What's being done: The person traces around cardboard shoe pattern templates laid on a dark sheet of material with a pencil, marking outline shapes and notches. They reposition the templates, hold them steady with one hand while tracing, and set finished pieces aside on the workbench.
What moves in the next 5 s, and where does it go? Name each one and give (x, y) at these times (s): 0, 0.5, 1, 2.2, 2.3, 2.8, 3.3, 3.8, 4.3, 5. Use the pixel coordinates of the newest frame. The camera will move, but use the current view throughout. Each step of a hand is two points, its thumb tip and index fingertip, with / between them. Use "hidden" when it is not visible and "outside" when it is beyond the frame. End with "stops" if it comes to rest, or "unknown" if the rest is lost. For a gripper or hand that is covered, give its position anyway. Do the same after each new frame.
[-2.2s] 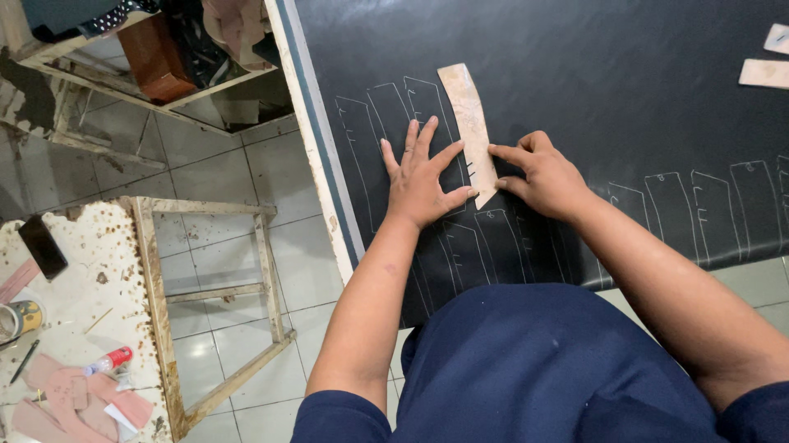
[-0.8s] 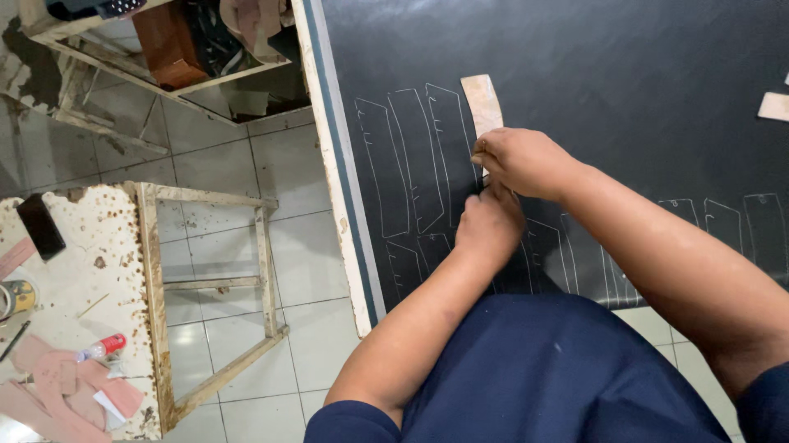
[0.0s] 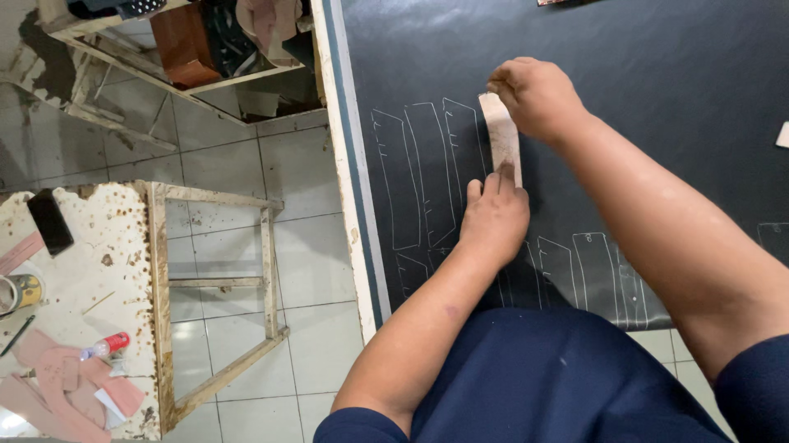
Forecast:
notched cardboard pattern template: (504, 153) (505, 153) (505, 156) (508, 162) (509, 162) (507, 161) (507, 161) (508, 164) (564, 172) (546, 161)
thin yellow marking pencil: (496, 85) (513, 80) (532, 157) (519, 224) (520, 223) (514, 203) (541, 207) (565, 210) (602, 193) (575, 190)
left hand: (514, 208)/(512, 199) (513, 206)/(516, 182) (508, 206)/(515, 177) (499, 197)/(515, 184) (501, 196)/(516, 184) (504, 188)/(514, 184) (493, 191)/(513, 181) (516, 196)/(504, 180) (541, 203)/(538, 149) (536, 209)/(533, 163)
right hand: (488, 83)/(489, 78) (509, 80)/(511, 75) (531, 157)/(534, 150) (520, 230)/(519, 223) (521, 228)/(519, 222) (514, 208)/(513, 202) (535, 189)/(531, 185) (561, 209)/(539, 209) (581, 204)/(575, 198) (563, 200)/(565, 177)

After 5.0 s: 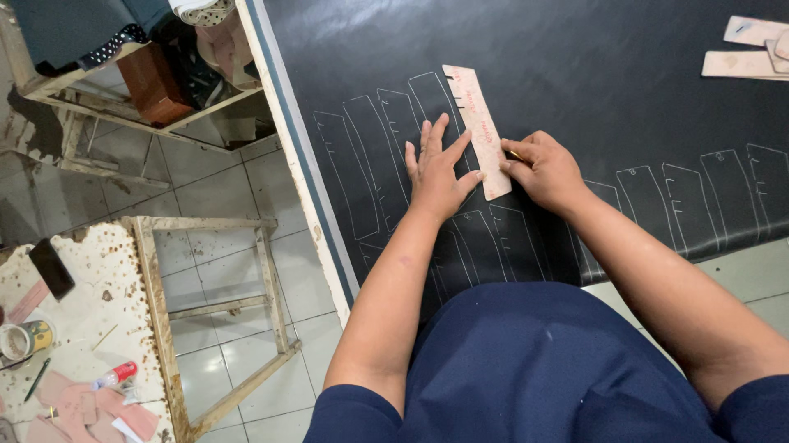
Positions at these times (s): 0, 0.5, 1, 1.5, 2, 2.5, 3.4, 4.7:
thin yellow marking pencil: (514, 154) (514, 157) (516, 157) (508, 145) (471, 131) (467, 96) (453, 65) (502, 131)
left hand: (481, 178)/(469, 134) (481, 178)/(470, 134) (481, 178)/(470, 134) (483, 176)/(485, 154) (503, 176)/(486, 158) (497, 173)/(491, 152) (494, 170)/(488, 153) (487, 169)/(488, 153)
right hand: (504, 164)/(503, 143) (504, 166)/(503, 143) (503, 168)/(503, 142) (502, 151)/(499, 136) (465, 140)/(473, 139) (464, 97)/(467, 94) (450, 65)/(453, 63) (503, 133)/(504, 127)

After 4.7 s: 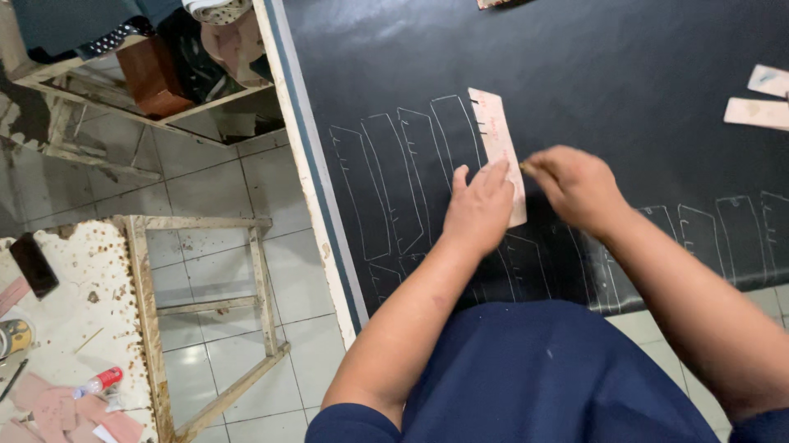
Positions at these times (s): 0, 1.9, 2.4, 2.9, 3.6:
notched cardboard pattern template: (501, 154) (506, 156) (510, 154) (510, 155) (570, 187)
thin yellow marking pencil: (528, 166) hidden hidden hidden (642, 211)
left hand: (507, 200)/(508, 184) (506, 194)/(506, 164) (510, 192)/(503, 158) (540, 197)/(500, 165) (519, 196)/(524, 196)
right hand: (529, 169)/(530, 162) outside/(784, 438) unknown

